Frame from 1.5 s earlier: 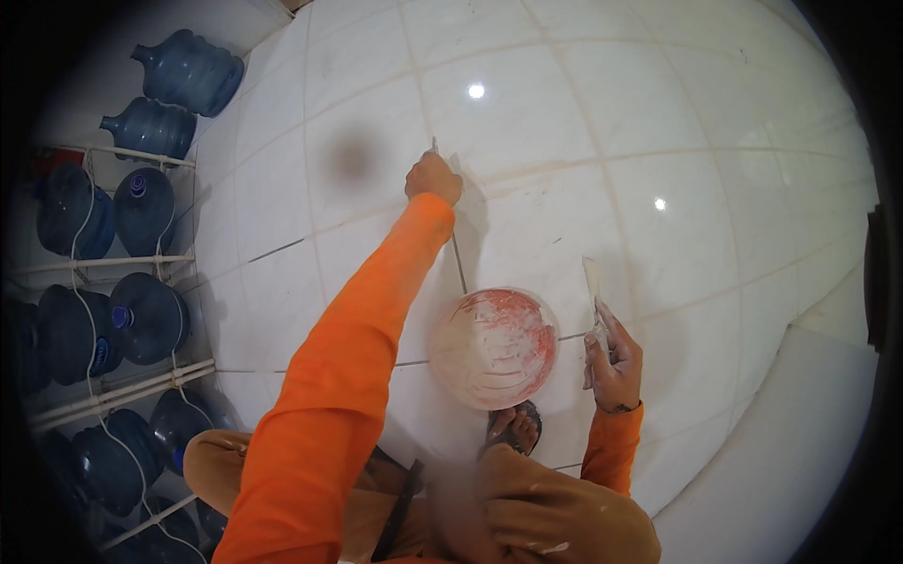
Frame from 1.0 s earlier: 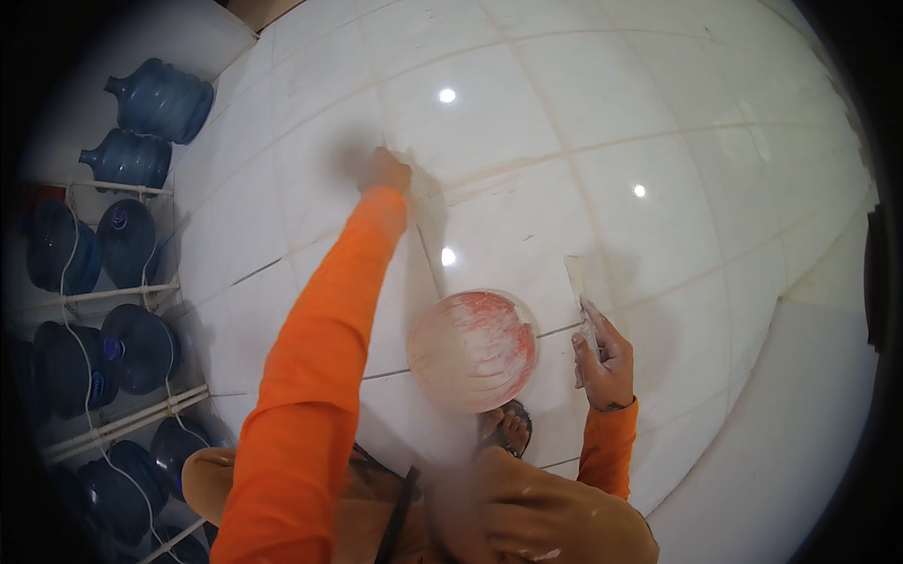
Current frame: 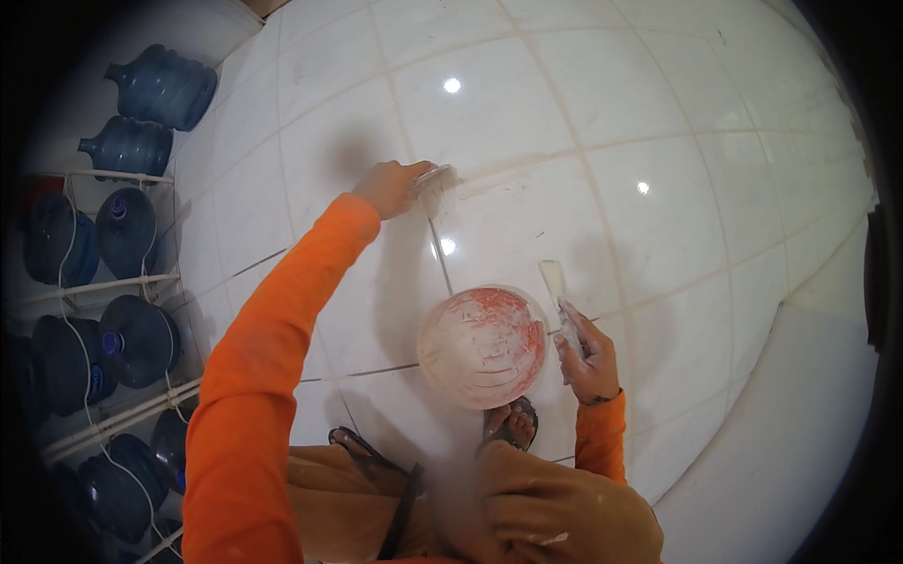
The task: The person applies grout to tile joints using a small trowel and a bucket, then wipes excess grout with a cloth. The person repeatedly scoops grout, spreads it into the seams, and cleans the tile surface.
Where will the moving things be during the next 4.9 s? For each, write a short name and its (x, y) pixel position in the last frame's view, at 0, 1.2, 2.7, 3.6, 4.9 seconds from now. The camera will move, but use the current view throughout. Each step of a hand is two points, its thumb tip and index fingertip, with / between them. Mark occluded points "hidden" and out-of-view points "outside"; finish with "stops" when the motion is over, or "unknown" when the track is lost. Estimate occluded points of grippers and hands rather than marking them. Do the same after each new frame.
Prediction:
flat rectangular grout spreader pad: (433, 175) (592, 126) (425, 148) (406, 81) (392, 222)
small grout-covered putty knife: (560, 306) (658, 317) (603, 300) (588, 310) (561, 323)
left hand: (413, 190)/(430, 165) (592, 157)/(582, 143) (403, 156)/(423, 140) (393, 92)/(410, 83) (361, 221)/(391, 217)
right hand: (560, 341)/(562, 308) (648, 341)/(657, 313) (596, 330)/(604, 301) (584, 344)/(592, 311) (559, 356)/(566, 323)

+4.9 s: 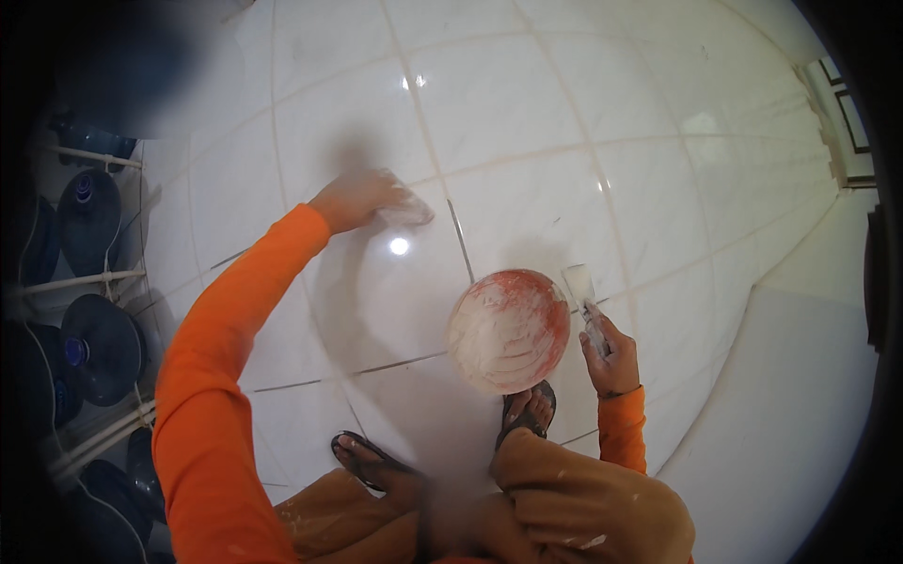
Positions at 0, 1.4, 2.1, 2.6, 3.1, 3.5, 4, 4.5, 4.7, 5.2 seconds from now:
flat rectangular grout spreader pad: (404, 206) (473, 171) (407, 195) (314, 251) (359, 242) (396, 208) (337, 253) (380, 203) (391, 249) (417, 187)
small grout-covered putty knife: (586, 305) (583, 300) (572, 299) (582, 308) (565, 304) (553, 300) (545, 297) stops
left hand: (369, 205)/(403, 201) (439, 159)/(475, 168) (373, 193)/(407, 194) (280, 249)/(316, 237) (343, 263)/(364, 230) (355, 200)/(391, 197) (306, 261)/(338, 248) (379, 222)/(391, 188) (376, 270)/(397, 240) (382, 185)/(415, 188)
right hand: (586, 336)/(590, 304) (584, 330)/(586, 298) (575, 330)/(575, 300) (584, 340)/(585, 306) (570, 337)/(569, 304) (562, 333)/(558, 299) (555, 330)/(551, 297) (557, 340)/(556, 306) stops

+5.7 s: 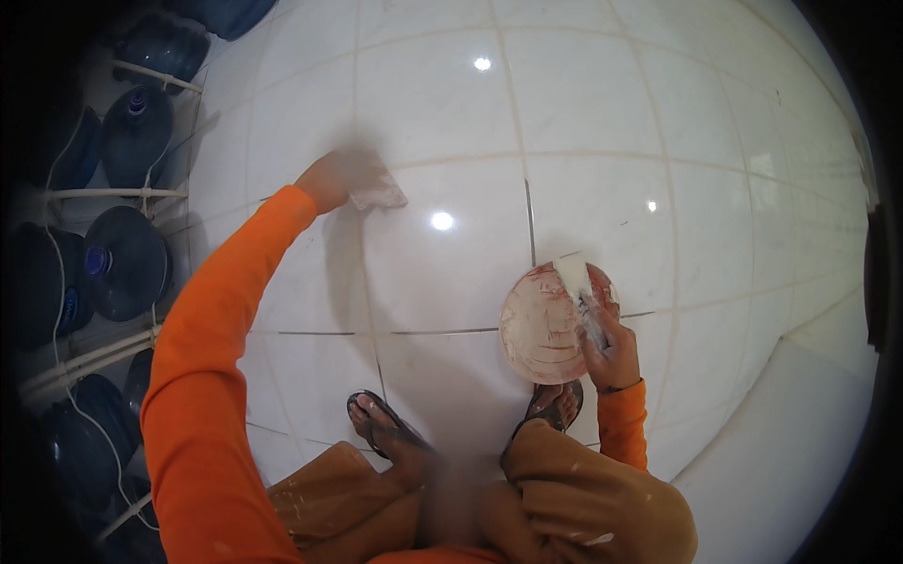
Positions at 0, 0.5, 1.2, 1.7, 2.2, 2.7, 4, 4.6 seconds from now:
flat rectangular grout spreader pad: (375, 188) (359, 228) (371, 255) (340, 162) (418, 237) (320, 198) (358, 177) (283, 222)
small grout-covered putty knife: (583, 299) (595, 313) (586, 301) (592, 310) (584, 303) (599, 318) (612, 321) (595, 321)
left hand: (356, 193)/(382, 188) (330, 253)/(350, 220) (360, 273)/(377, 242) (337, 183)/(333, 173) (398, 264)/(406, 244) (297, 225)/(318, 192) (357, 200)/(356, 191) (280, 202)/(281, 202)
right hand: (586, 333)/(587, 301) (596, 342)/(600, 310) (586, 328)/(588, 300) (592, 338)/(598, 308) (586, 333)/(589, 304) (599, 347)/(602, 317) (610, 348)/(616, 317) (597, 350)/(599, 319)

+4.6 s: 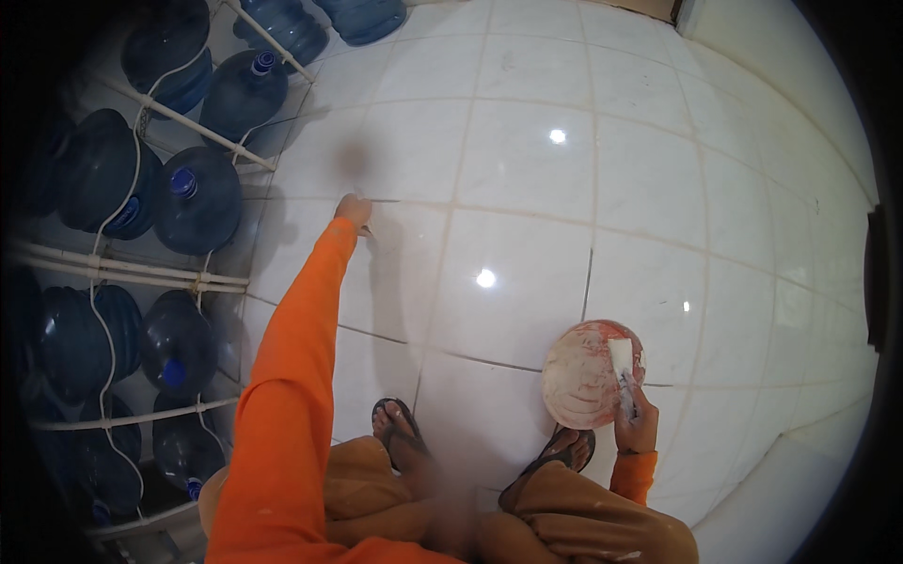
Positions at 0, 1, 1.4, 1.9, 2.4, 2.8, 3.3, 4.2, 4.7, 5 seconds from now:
flat rectangular grout spreader pad: (363, 221) (355, 192) (393, 191) (385, 190) (464, 197) (332, 222) (353, 195) (358, 195) (429, 209) (346, 214)
small grout-covered putty knife: (624, 378) (639, 383) (629, 379) (644, 395) (641, 400) (636, 397) (640, 396) (630, 400) (626, 382) (627, 399)
left hand: (366, 203)/(366, 204) (370, 185)/(366, 177) (397, 202)/(396, 186) (382, 206)/(384, 191) (450, 213)/(449, 199) (335, 201)/(341, 205) (386, 190)/(377, 189) (352, 203)/(355, 187) (422, 218)/(425, 203) (339, 203)/(343, 196)
right hand: (620, 403)/(627, 377) (635, 403)/(642, 381) (627, 402)/(633, 376) (639, 419)/(648, 392) (636, 426)/(645, 401) (633, 422)/(641, 397) (638, 420)/(645, 396) (625, 423)/(633, 397) (620, 406)/(629, 380) (622, 421)/(630, 397)

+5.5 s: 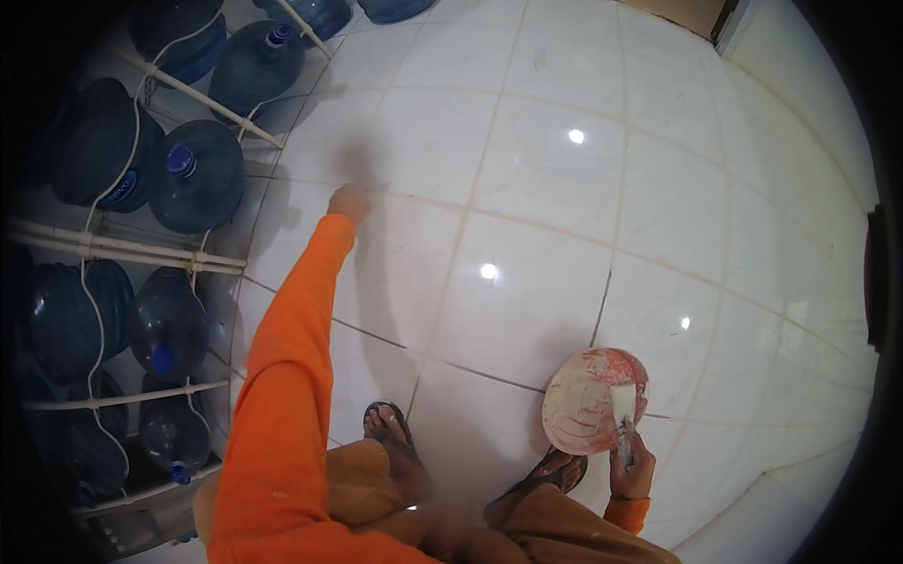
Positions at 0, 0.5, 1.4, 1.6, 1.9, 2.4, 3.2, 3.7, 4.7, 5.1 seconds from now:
flat rectangular grout spreader pad: (361, 193) (456, 173) (412, 195) (354, 180) (420, 174) (350, 193) (433, 173) (353, 178) (413, 179) (389, 187)
small grout-covered putty knife: (624, 422) (624, 422) (610, 411) (617, 423) (615, 421) (610, 425) (613, 417) (609, 422) (607, 420) (598, 417)
left hand: (364, 197)/(366, 183) (443, 179)/(443, 164) (397, 204)/(404, 186) (363, 178)/(365, 160) (417, 191)/(422, 170) (347, 184)/(353, 178) (422, 188)/(424, 174) (351, 180)/(350, 169) (407, 186)/(410, 171) (387, 195)/(393, 178)
right hand: (617, 446)/(627, 423) (617, 443)/(627, 420) (606, 437)/(614, 411) (611, 445)/(620, 421) (608, 444)/(617, 419) (604, 450)/(614, 423) (608, 443)/(615, 417) (606, 449)/(612, 423) (601, 446)/(609, 420) (594, 445)/(602, 418)

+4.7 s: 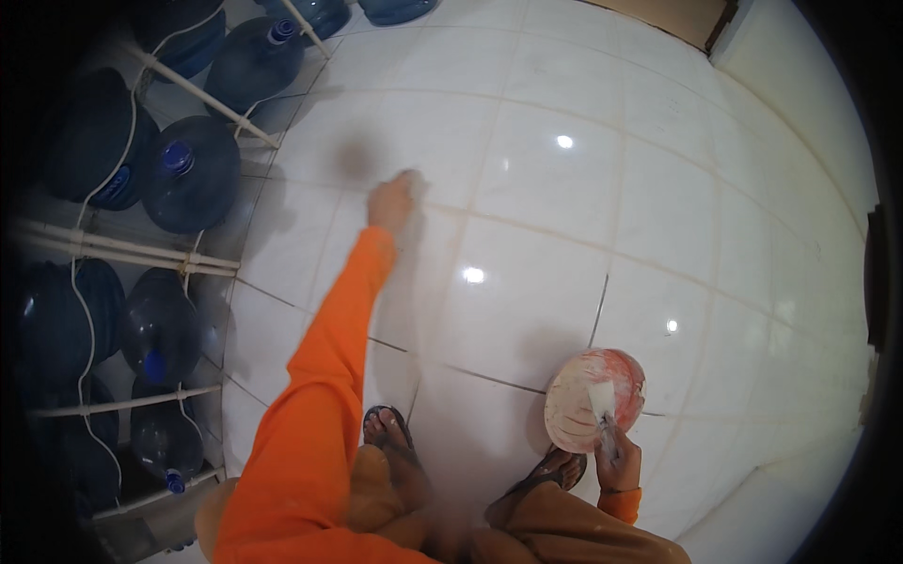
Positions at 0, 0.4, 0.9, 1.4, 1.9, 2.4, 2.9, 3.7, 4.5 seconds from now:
flat rectangular grout spreader pad: (412, 182) (389, 190) (458, 193) (398, 205) (388, 237) (377, 189) (432, 233) (397, 259) (474, 209)
left hand: (406, 189)/(409, 174) (387, 198)/(392, 180) (449, 209)/(452, 196) (382, 220)/(404, 200) (366, 256)/(395, 235) (382, 197)/(381, 182) (428, 240)/(433, 218) (376, 263)/(396, 245) (465, 219)/(464, 200)

